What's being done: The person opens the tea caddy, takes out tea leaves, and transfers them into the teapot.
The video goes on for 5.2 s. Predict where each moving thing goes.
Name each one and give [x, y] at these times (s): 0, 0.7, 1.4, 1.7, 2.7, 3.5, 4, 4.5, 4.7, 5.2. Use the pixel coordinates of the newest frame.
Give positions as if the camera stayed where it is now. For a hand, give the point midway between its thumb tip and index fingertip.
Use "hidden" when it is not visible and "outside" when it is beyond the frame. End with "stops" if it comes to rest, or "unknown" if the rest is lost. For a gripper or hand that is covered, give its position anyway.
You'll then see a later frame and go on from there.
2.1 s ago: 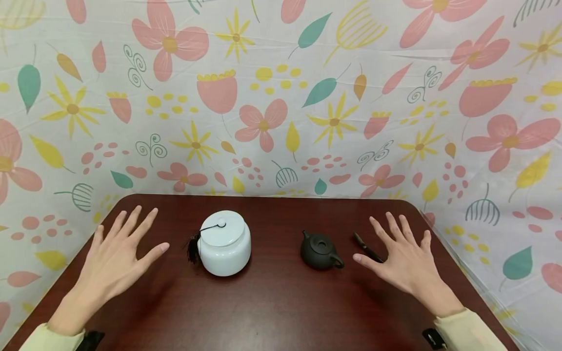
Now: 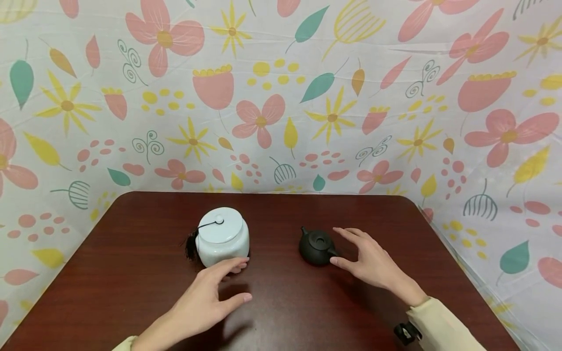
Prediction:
small dark clay teapot lid: [320, 240] [320, 240] [320, 240] [320, 240] [320, 240] [317, 241] [317, 242] [319, 242] [322, 242] [333, 250]
left hand: [260, 277] [296, 271] [315, 243] [318, 237] [317, 241] [321, 245] stops
right hand: [341, 244] [334, 243] [333, 240] [333, 238] [327, 239] [326, 243] [325, 242] [327, 240] [331, 240] [343, 247]

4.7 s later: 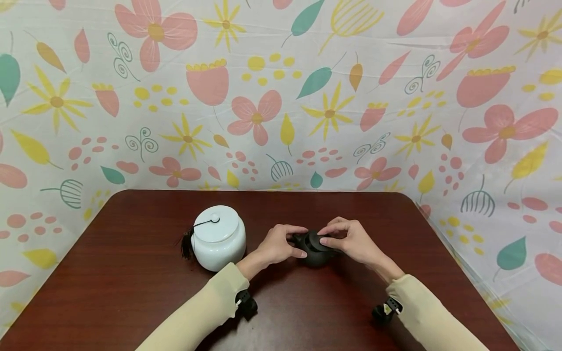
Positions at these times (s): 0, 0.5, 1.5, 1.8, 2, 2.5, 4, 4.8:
small dark clay teapot lid: [320, 241] [331, 248] [347, 285] [346, 285] [345, 287] stops
left hand: [317, 243] [317, 244] [317, 244] [317, 244] [317, 244] [317, 244] [313, 240] [288, 252]
right hand: [328, 238] [341, 245] [355, 280] [355, 284] [353, 285] [350, 288] [343, 267] [320, 250]

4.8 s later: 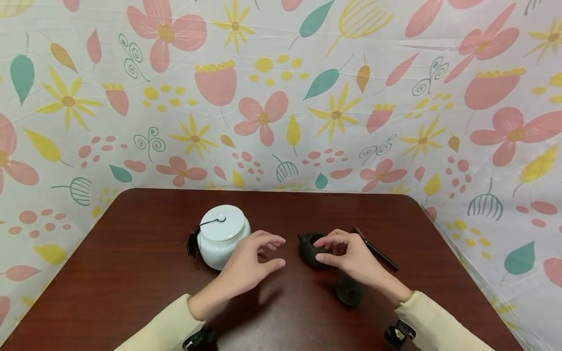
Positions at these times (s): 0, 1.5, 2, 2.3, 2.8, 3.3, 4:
white tea caddy lid with tassel: [222, 222] [222, 222] [223, 222] [223, 222] [223, 223] [219, 217] [200, 211]
left hand: [294, 252] [231, 215] [232, 217] [232, 218] [232, 218] [227, 212] [207, 204]
right hand: [325, 251] [259, 232] [251, 229] stops

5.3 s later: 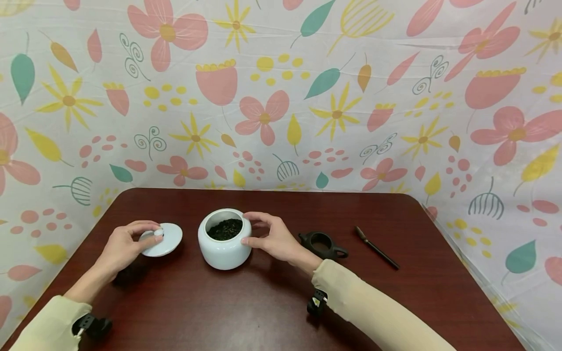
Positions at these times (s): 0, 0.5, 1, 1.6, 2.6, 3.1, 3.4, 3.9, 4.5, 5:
left hand: [171, 233] [175, 238] [177, 240] [177, 242] [176, 242] [184, 239] [189, 235] [201, 230] [214, 230] [216, 230]
right hand: [251, 229] [251, 229] [251, 229] [251, 229] [252, 229] [265, 230] [277, 229] [296, 229] [326, 234] [352, 236]

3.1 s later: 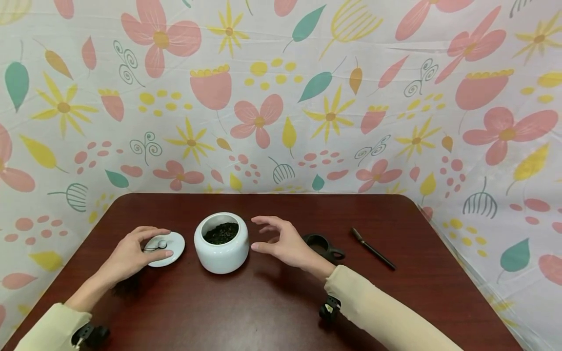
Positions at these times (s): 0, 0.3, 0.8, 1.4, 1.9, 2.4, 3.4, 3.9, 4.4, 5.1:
left hand: [180, 243] [185, 239] [197, 234] [210, 234] [212, 233] stops
right hand: [261, 232] [272, 232] [291, 231] [322, 235] [347, 237] [373, 243] [385, 255] [386, 256] stops

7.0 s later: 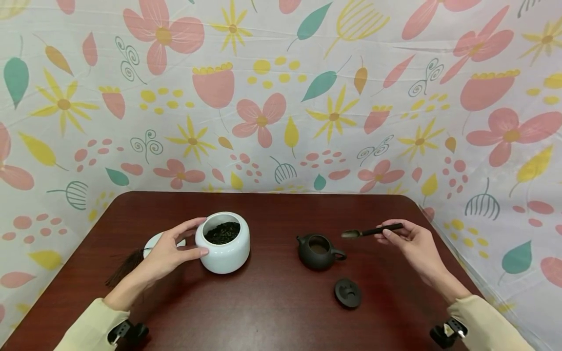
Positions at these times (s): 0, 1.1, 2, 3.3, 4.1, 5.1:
long dark tea scoop: [372, 231] [312, 208] [251, 208] [230, 212] [233, 216] [231, 218]
right hand: [391, 229] [332, 203] [270, 200] [240, 205] [240, 209] [238, 214]

